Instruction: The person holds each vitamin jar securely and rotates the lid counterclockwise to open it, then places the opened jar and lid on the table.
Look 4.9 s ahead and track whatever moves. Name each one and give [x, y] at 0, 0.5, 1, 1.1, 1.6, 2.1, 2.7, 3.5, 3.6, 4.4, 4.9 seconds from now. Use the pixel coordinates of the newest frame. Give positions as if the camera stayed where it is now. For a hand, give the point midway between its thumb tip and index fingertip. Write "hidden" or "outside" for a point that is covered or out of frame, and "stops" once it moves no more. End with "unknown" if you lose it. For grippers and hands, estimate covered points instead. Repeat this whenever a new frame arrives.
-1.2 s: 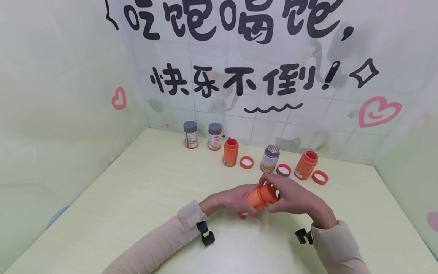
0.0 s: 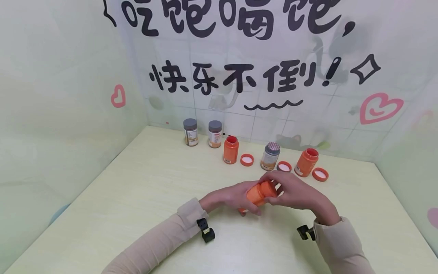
orange vitamin jar: [255, 196] [256, 196] [282, 186] [291, 182] [321, 184] stops
orange jar lid: [269, 189] [284, 182] [323, 176] [331, 175] [350, 171] [354, 175] [337, 189] [333, 198] stops
left hand: [259, 203] [257, 204] [281, 186] [288, 181] [313, 183] [313, 188] [256, 167] [179, 135] [178, 132] [186, 128] [187, 129]
right hand: [258, 192] [272, 185] [306, 178] [315, 177] [331, 172] [335, 173] [322, 188] [319, 192] [319, 192] [338, 184] [307, 186]

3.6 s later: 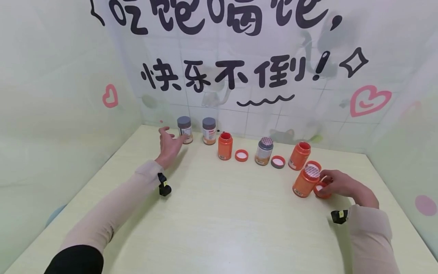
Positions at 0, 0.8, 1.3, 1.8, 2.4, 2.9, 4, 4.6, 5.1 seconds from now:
gray vitamin jar with white label: [186, 133] [187, 133] [186, 136] [194, 148] [231, 171] [251, 184] [249, 188] stops
gray lid with orange inner rim: [184, 121] [184, 121] [185, 123] [194, 132] [236, 156] [259, 173] [257, 177] stops
left hand: [172, 130] [180, 126] [181, 127] [192, 138] [234, 164] [255, 184] [251, 191] [251, 191] [255, 190]
right hand: [311, 185] [328, 177] [298, 180] [276, 167] [261, 170] [249, 169] [253, 182] [250, 180] [250, 179]

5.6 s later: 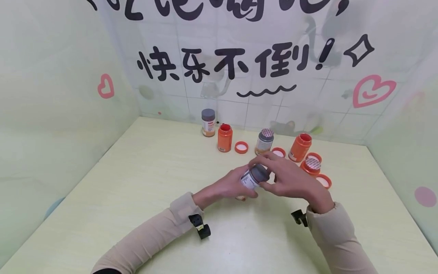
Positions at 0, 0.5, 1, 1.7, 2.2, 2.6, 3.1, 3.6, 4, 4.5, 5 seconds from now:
gray vitamin jar with white label: [250, 181] [250, 181] [249, 181] [249, 181] [249, 183] [251, 183] [249, 179] [228, 157] [218, 157] stops
gray lid with orange inner rim: [260, 173] [260, 173] [258, 173] [260, 173] [259, 174] [262, 178] [266, 170] [269, 164] [265, 161] [255, 158] [240, 159]
left hand: [254, 182] [254, 184] [253, 184] [252, 185] [253, 186] [254, 187] [252, 184] [229, 155] [220, 154] [220, 157] [200, 144]
right hand: [248, 175] [250, 174] [247, 170] [248, 171] [249, 177] [251, 181] [254, 173] [257, 166] [255, 162] [244, 157] [231, 157]

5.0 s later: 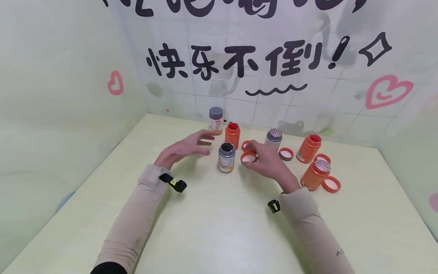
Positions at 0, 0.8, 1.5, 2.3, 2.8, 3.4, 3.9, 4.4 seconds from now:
gray vitamin jar with red logo: [216, 124] [216, 124] [217, 125] [197, 137] [209, 167] [263, 185] [264, 185] [259, 191]
gray lid with orange inner rim: [216, 112] [216, 112] [216, 113] [199, 122] [221, 155] [275, 175] stops
left hand: [208, 143] [201, 124] [210, 117] [195, 127] [218, 165] [265, 188] [269, 189] [269, 193]
right hand: [238, 156] [234, 164] [239, 160] [236, 155] [238, 158] [262, 177] [267, 178] [263, 180]

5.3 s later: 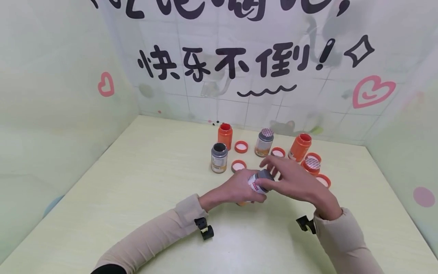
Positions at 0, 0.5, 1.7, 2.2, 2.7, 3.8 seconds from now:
gray vitamin jar with red logo: [253, 187] [252, 185] [254, 184] [257, 185] [262, 160] [264, 162]
gray lid with orange inner rim: [265, 179] [265, 178] [268, 178] [275, 172] [293, 145] [282, 160]
left hand: [259, 192] [258, 190] [261, 189] [265, 186] [262, 151] [260, 156]
right hand: [252, 177] [254, 180] [258, 180] [267, 174] [281, 146] [272, 157]

